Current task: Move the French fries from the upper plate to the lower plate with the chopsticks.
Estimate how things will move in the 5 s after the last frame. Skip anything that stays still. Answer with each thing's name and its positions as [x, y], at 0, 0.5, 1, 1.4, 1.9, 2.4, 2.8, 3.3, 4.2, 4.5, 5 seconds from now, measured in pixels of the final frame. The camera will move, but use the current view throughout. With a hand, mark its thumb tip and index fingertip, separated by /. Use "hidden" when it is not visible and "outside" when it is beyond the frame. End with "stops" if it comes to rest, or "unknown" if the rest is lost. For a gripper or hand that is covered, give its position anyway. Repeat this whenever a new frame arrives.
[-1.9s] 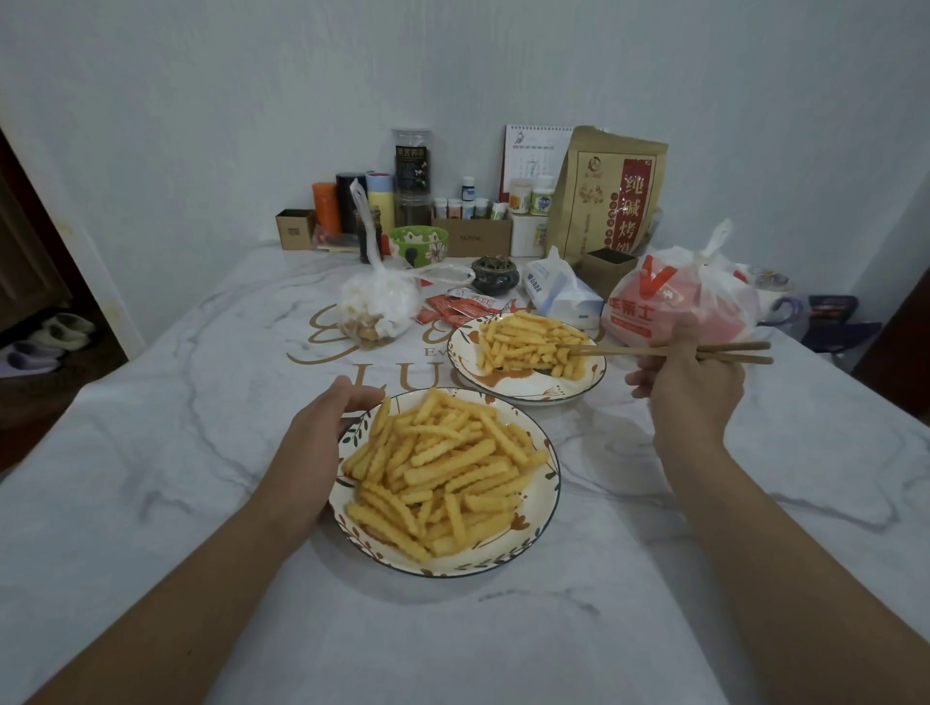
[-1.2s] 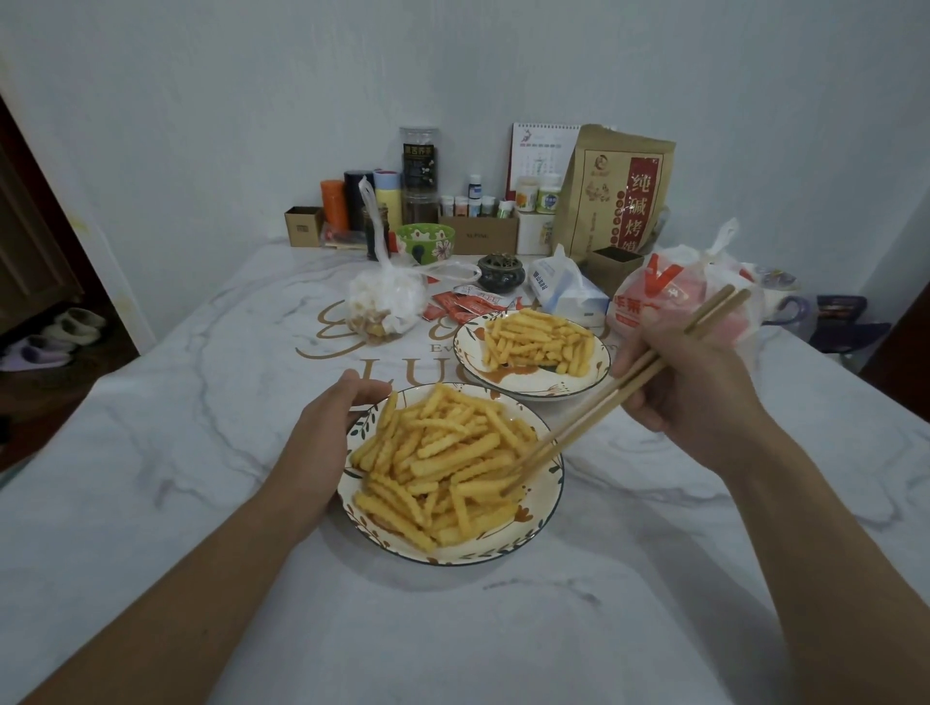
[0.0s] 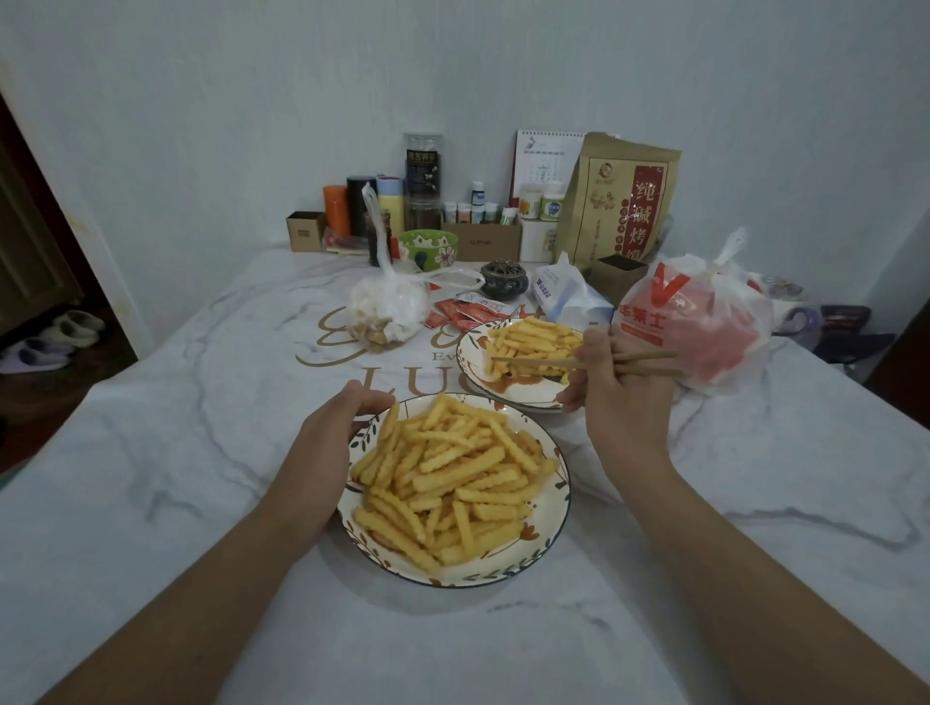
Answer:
pair of wooden chopsticks: [593, 363] [634, 363] [622, 389] [636, 418] [659, 364] [654, 367] [633, 369] [622, 414] [627, 365] [653, 365] [633, 386]
long crinkle-cut French fry: hidden hidden [478, 408] [484, 532] stops
crinkle-cut French fry: hidden hidden hidden hidden hidden hidden [527, 350] [479, 494] [489, 500] stops
right hand: [592, 327]/[573, 360] [644, 349]/[616, 356] [651, 347]/[644, 369] [650, 360]/[644, 391] [671, 323]/[633, 354] [668, 354]/[643, 362] [647, 359]/[636, 361] [629, 361]/[628, 394] [638, 324]/[608, 357] [681, 340]/[647, 362] [666, 324]/[657, 363]

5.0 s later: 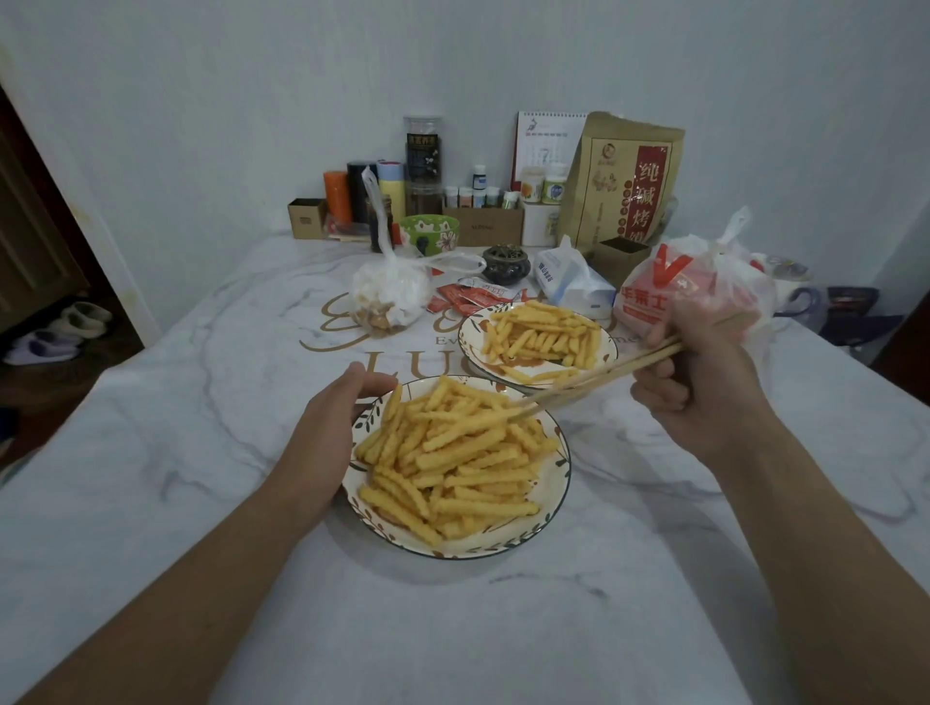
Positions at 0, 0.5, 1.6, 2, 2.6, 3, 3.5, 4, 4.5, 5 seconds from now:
pair of wooden chopsticks: [632, 365] [687, 335] [653, 338] [654, 335] [567, 359] [658, 344] [641, 337] [544, 361] [665, 343] [659, 348]
right hand: [666, 304]/[656, 342] [709, 284]/[682, 332] [655, 290]/[646, 349] [671, 289]/[650, 343] [592, 296]/[569, 350] [677, 298]/[647, 333] [681, 284]/[637, 330] [594, 300]/[550, 349] [679, 303]/[641, 333] [673, 305]/[641, 337]

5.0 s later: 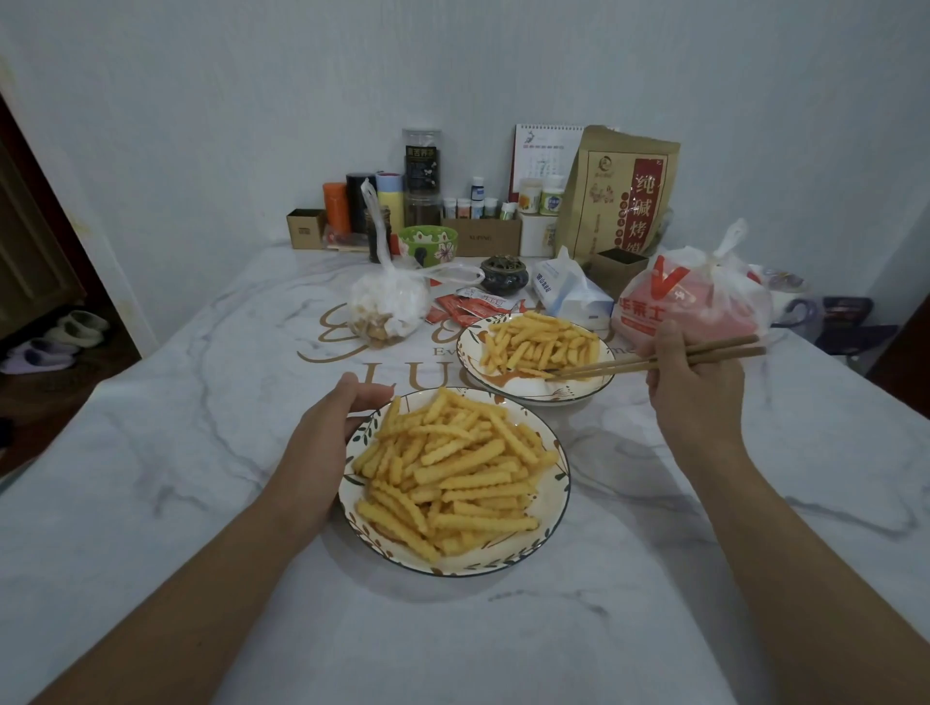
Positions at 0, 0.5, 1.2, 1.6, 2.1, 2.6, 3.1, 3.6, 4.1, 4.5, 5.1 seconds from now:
pair of wooden chopsticks: [657, 360] [654, 350] [672, 348] [598, 304] [570, 301] [563, 289] [508, 346] [597, 287] [583, 302] [570, 289] [509, 307]
crinkle-cut French fry: hidden hidden hidden hidden [498, 351] [456, 372] [422, 496] [422, 503] [422, 503] [422, 503] hidden
crinkle-cut French fry: hidden hidden hidden hidden hidden hidden hidden hidden [491, 350] [441, 370] [419, 496]
right hand: [671, 318]/[639, 350] [717, 293]/[679, 326] [695, 314]/[655, 340] [606, 245]/[595, 278] [574, 253]/[561, 313] [583, 249]/[574, 271] [510, 271]/[514, 324] [610, 231]/[585, 277] [598, 267]/[567, 299] [592, 245]/[573, 275] [502, 238]/[501, 292]

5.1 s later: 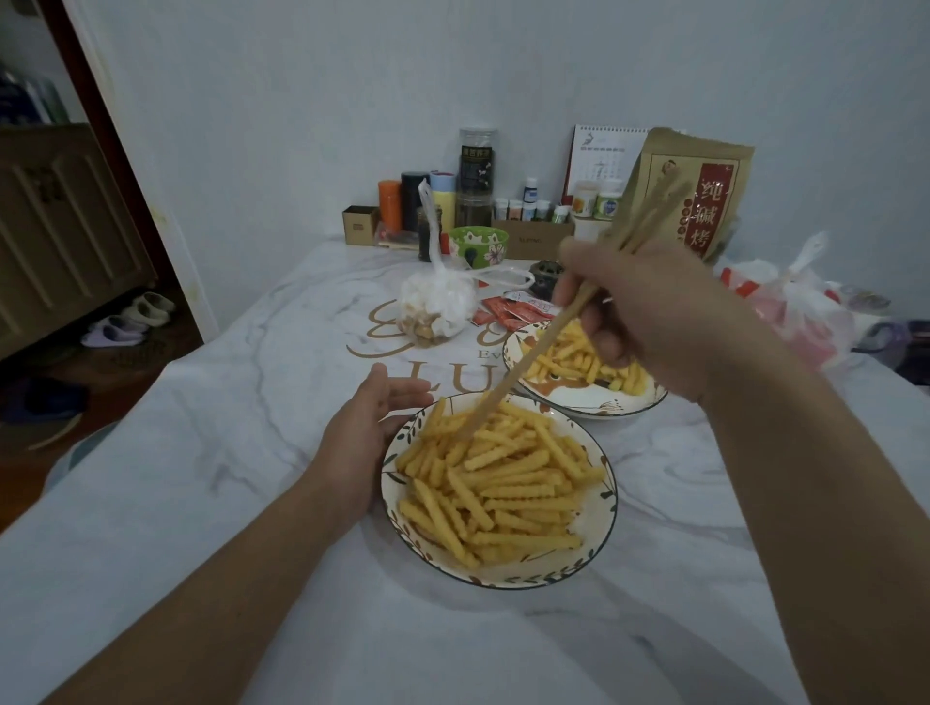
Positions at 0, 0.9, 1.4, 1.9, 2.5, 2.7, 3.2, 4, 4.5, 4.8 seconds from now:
pair of wooden chopsticks: [567, 317] [643, 293] [566, 326] [628, 275] [610, 328] [619, 318] [569, 335] [651, 301] [640, 313] [654, 309]
crinkle-cut French fry: hidden [525, 340] [476, 466] [467, 494] stops
short crinkle-cut French fry: hidden hidden hidden hidden hidden [548, 339] [482, 475] [473, 480] stops
right hand: [564, 245]/[560, 301] [670, 242]/[627, 292] [557, 240]/[547, 325] [642, 216]/[619, 268] [607, 290]/[590, 342] [634, 279]/[600, 320] [566, 257]/[561, 322] [667, 244]/[639, 294] [658, 259]/[636, 313] [673, 282]/[639, 305]

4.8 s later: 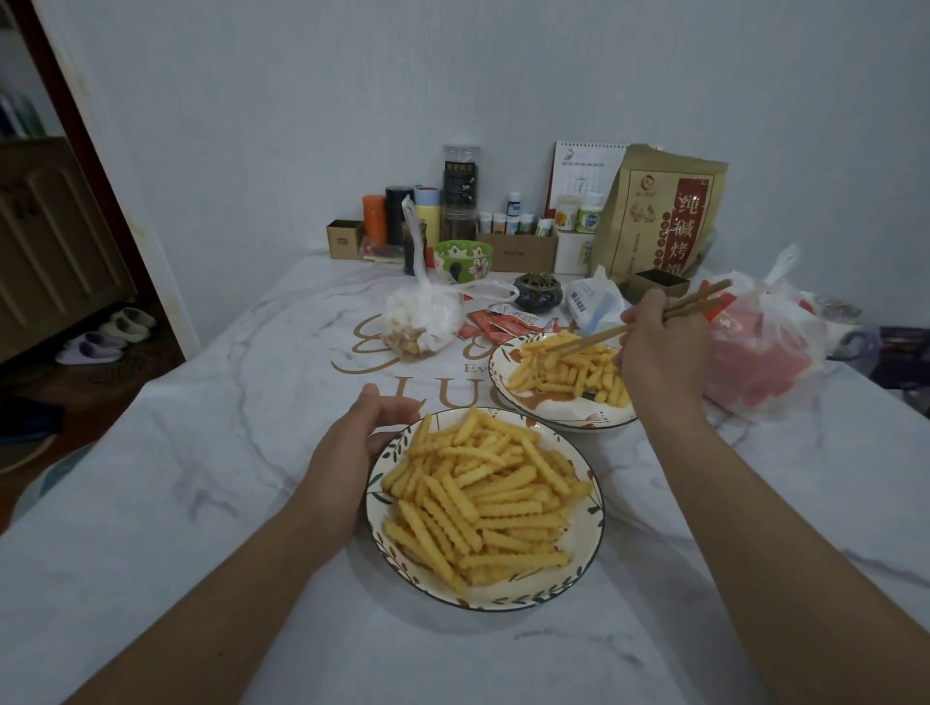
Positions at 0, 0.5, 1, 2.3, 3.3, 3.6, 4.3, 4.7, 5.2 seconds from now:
pair of wooden chopsticks: [636, 323] [560, 350] [630, 319] [585, 335] [563, 355] [644, 293] [600, 339] [589, 332] [643, 310]
crinkle-cut French fry: [541, 353] [480, 489] [477, 478] [477, 478] hidden hidden hidden hidden hidden
crinkle-cut French fry: hidden hidden hidden [524, 383] [463, 477] stops
crinkle-cut French fry: hidden hidden hidden hidden hidden hidden [521, 370] [488, 444] [488, 452]
right hand: [654, 296]/[622, 319] [547, 285]/[549, 343] [644, 276]/[619, 314] [594, 283]/[569, 337] [562, 283]/[558, 344] [662, 251]/[629, 289] [616, 297]/[581, 337] [597, 260]/[588, 318] [654, 268]/[632, 304]

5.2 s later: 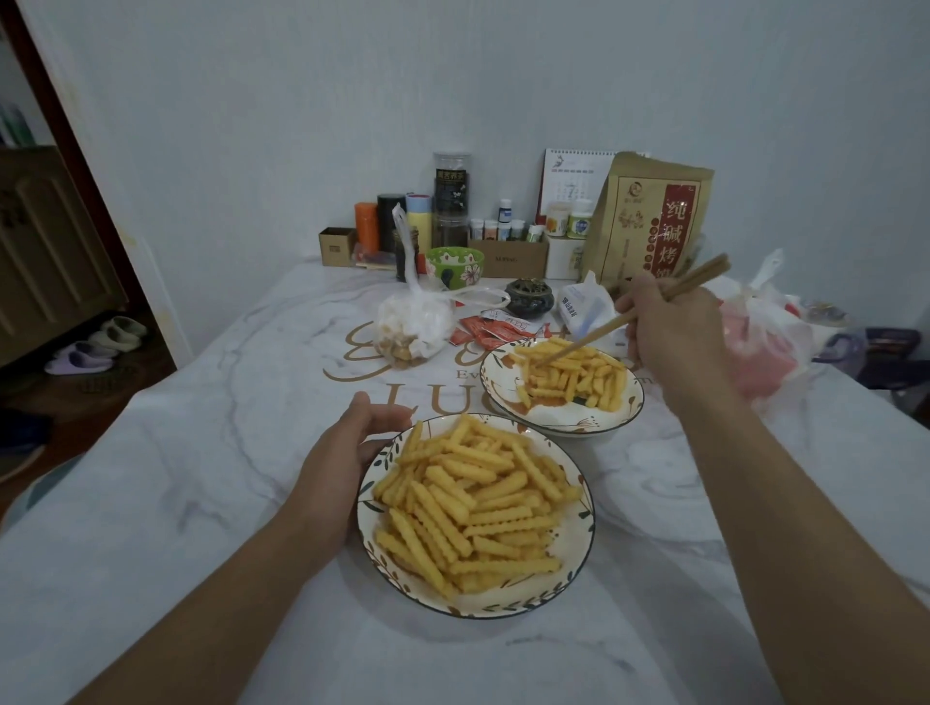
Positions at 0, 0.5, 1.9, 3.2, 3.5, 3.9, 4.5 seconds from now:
pair of wooden chopsticks: [631, 315] [590, 335] [603, 331] [624, 333] [641, 301] [579, 333] [626, 331]
crinkle-cut French fry: hidden hidden hidden [551, 375] [518, 364] [475, 434] [470, 437]
left hand: [362, 391]/[409, 422] [347, 406]/[405, 414] [377, 441]/[338, 455] [380, 413]/[351, 452] [378, 411]/[351, 451] [362, 406]/[372, 447] [374, 413]/[380, 444]
right hand: [641, 274]/[619, 310] [592, 280]/[571, 336] [629, 284]/[596, 326] [631, 290]/[615, 330] [679, 239]/[634, 293] [586, 267]/[568, 325] [625, 291]/[608, 331]

